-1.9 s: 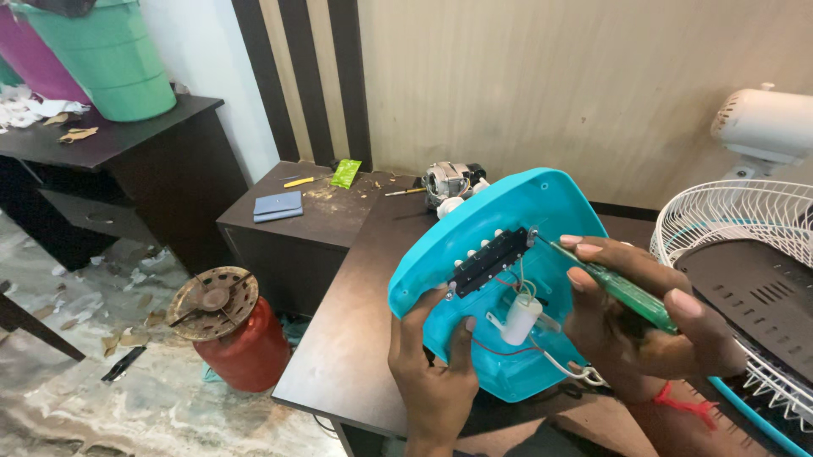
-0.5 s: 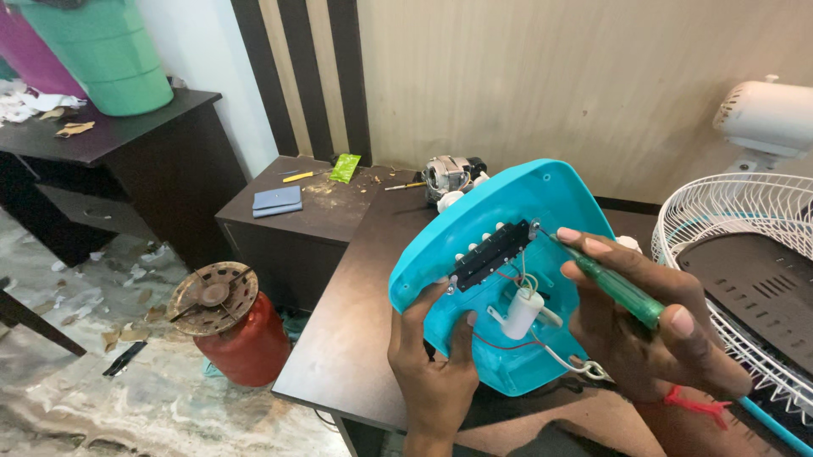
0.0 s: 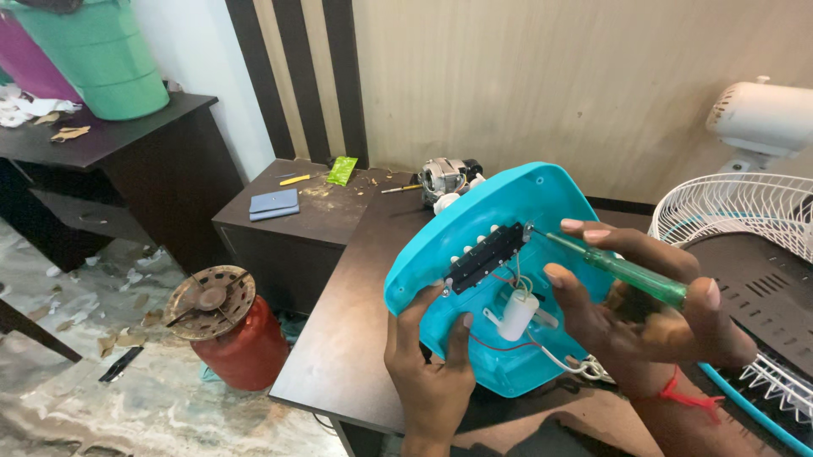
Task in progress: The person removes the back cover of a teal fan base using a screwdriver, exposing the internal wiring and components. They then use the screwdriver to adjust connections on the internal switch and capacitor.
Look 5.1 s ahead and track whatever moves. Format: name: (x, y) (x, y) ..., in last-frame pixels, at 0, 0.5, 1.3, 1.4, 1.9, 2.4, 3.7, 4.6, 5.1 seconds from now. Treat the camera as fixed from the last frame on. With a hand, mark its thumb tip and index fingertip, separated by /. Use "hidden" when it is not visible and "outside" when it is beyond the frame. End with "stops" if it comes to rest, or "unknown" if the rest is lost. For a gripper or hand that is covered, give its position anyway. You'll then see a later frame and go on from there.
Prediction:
green screwdriver: (617, 268) (619, 271) (600, 276) (602, 275) (592, 274) (594, 275) (609, 262) (595, 265) (613, 265)
right hand: (697, 271)/(597, 249) (690, 291)/(596, 257) (569, 291)/(592, 258) (578, 270)/(652, 261) (579, 269)/(642, 289) (566, 269)/(653, 297) (575, 272)/(675, 281) (573, 267)/(655, 290) (598, 273)/(660, 261)

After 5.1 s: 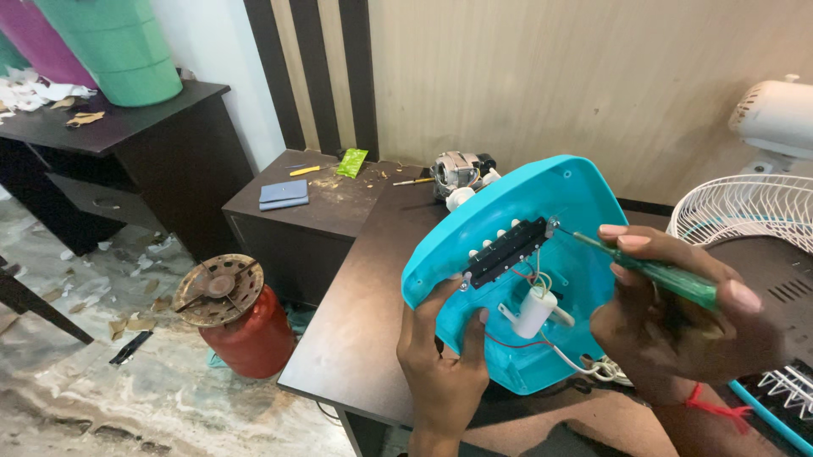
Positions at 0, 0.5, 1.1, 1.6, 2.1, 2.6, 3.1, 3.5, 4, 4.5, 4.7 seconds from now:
green screwdriver: (640, 267) (630, 269) (629, 271) (627, 274) (635, 275) (647, 272) (633, 285) (628, 285) (636, 278) (621, 272) (663, 275)
small silver screw: (554, 223) (553, 224) (555, 224) (557, 224) (557, 222) (558, 224) (558, 223) (558, 223) (553, 225) (557, 226) (572, 226)
right hand: (623, 274)/(694, 264) (602, 276)/(717, 298) (606, 266)/(708, 301) (598, 271)/(696, 306) (608, 283)/(684, 269) (613, 276)/(738, 301) (614, 296)/(695, 293) (592, 278)/(637, 261) (597, 263)/(610, 231) (593, 266)/(612, 228) (628, 271)/(640, 230)

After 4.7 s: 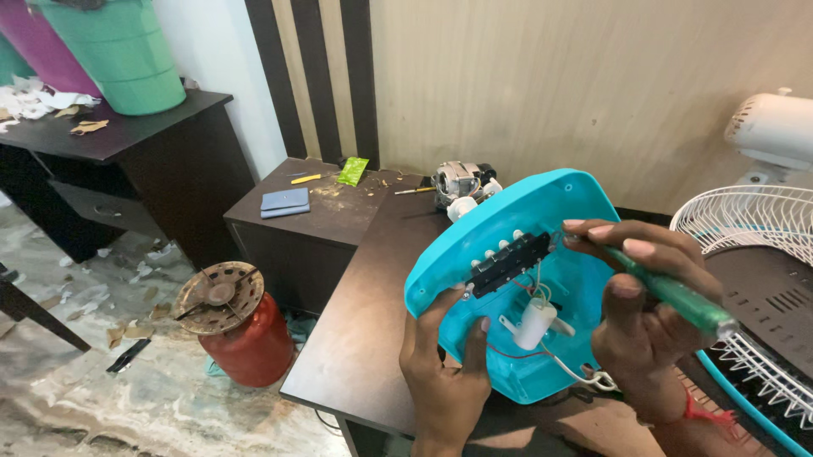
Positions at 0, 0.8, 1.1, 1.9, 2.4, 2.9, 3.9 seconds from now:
green screwdriver: (656, 284) (719, 299) (760, 369) (734, 437) (706, 433) outside outside
small silver screw: (568, 237) (639, 314) hidden hidden hidden (711, 437) hidden
right hand: (622, 281)/(633, 241) (662, 328)/(653, 311) (686, 364)/(692, 359) outside/(728, 439) outside/(726, 441) outside/(727, 448) outside/(711, 441)

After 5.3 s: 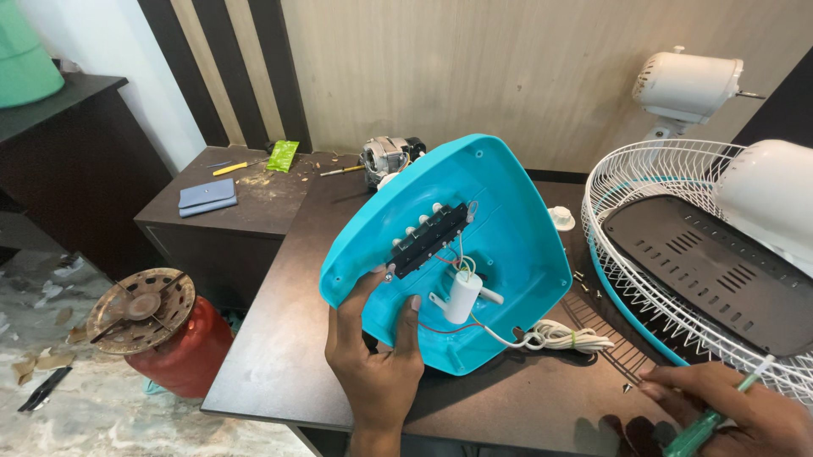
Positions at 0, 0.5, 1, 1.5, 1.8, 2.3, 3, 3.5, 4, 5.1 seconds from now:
green screwdriver: (713, 416) (669, 413) (717, 410) (696, 383) (713, 388) (749, 347) (575, 325) (493, 288) (433, 381) (429, 366)
left hand: (417, 299)/(378, 269) (416, 299)/(375, 269) (416, 299)/(375, 270) (416, 299)/(375, 270) (416, 300)/(375, 269) (415, 300)/(376, 269) (413, 299)/(380, 269) (407, 296)/(376, 271) (392, 303)/(376, 273) (381, 298)/(382, 273)
right hand: (663, 404)/(654, 375) (662, 412)/(622, 380) (668, 404)/(658, 382) (676, 386)/(678, 381) (677, 383)/(691, 386) (742, 360)/(758, 368) (544, 311)/(570, 306) (461, 285)/(474, 266) (406, 366)/(424, 355) (406, 354)/(414, 339)

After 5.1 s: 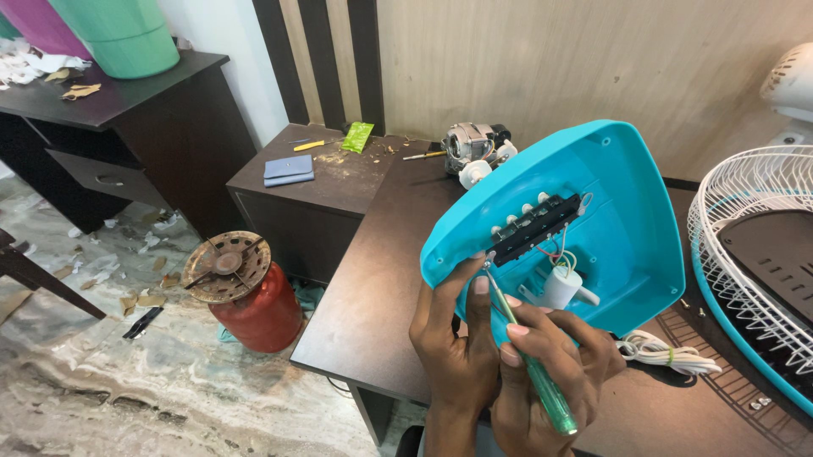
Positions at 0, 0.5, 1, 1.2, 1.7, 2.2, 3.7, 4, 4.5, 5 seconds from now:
green screwdriver: (530, 358) (526, 356) (526, 347) (534, 343) (518, 345) (528, 329) (530, 339) stops
right hand: (505, 342)/(514, 328) (505, 338)/(513, 328) (501, 332)/(508, 316) (498, 325)/(503, 305) (483, 315)/(499, 286) (501, 313)/(572, 337) (586, 403)/(551, 343) (574, 369)/(567, 327) (592, 401)/(557, 352) (592, 401)/(567, 353)

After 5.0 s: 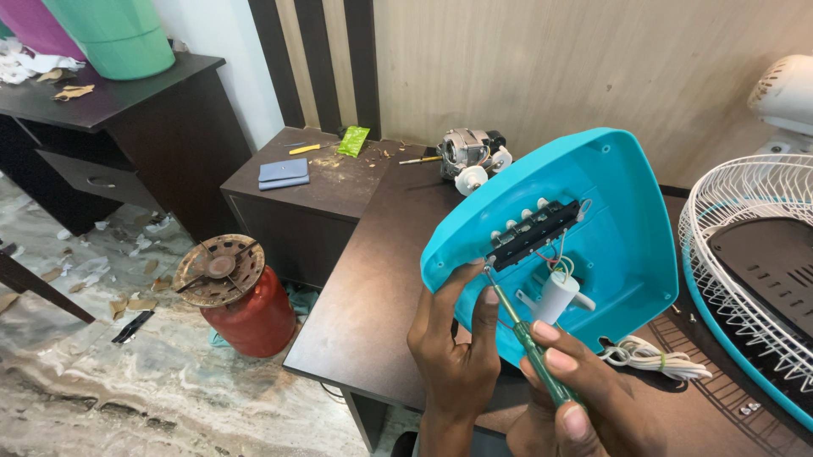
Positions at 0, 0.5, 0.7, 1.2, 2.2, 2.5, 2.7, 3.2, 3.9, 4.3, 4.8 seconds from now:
teal plastic fan base: (553, 246) (553, 246) (552, 247) (551, 248) (553, 247) (551, 250) (558, 243) (557, 247) (574, 253) (568, 252) (567, 251)
green screwdriver: (531, 348) (533, 341) (530, 340) (546, 343) (546, 340) (540, 341) (545, 336) (534, 334) (531, 360) (531, 355) (524, 355)
small silver screw: (486, 268) (488, 268) (488, 270) (488, 271) (490, 271) (489, 273) (494, 273) (499, 282) (513, 293) (505, 287) (504, 286)
right hand: (588, 405)/(563, 358) (573, 389)/(546, 343) (560, 383)/(562, 329) (620, 409)/(583, 352) (563, 398)/(577, 367) (571, 375)/(540, 338) (541, 388)/(578, 388) (512, 341)/(573, 386) (508, 369)/(549, 412) (514, 367)/(560, 414) (527, 384)/(553, 413)

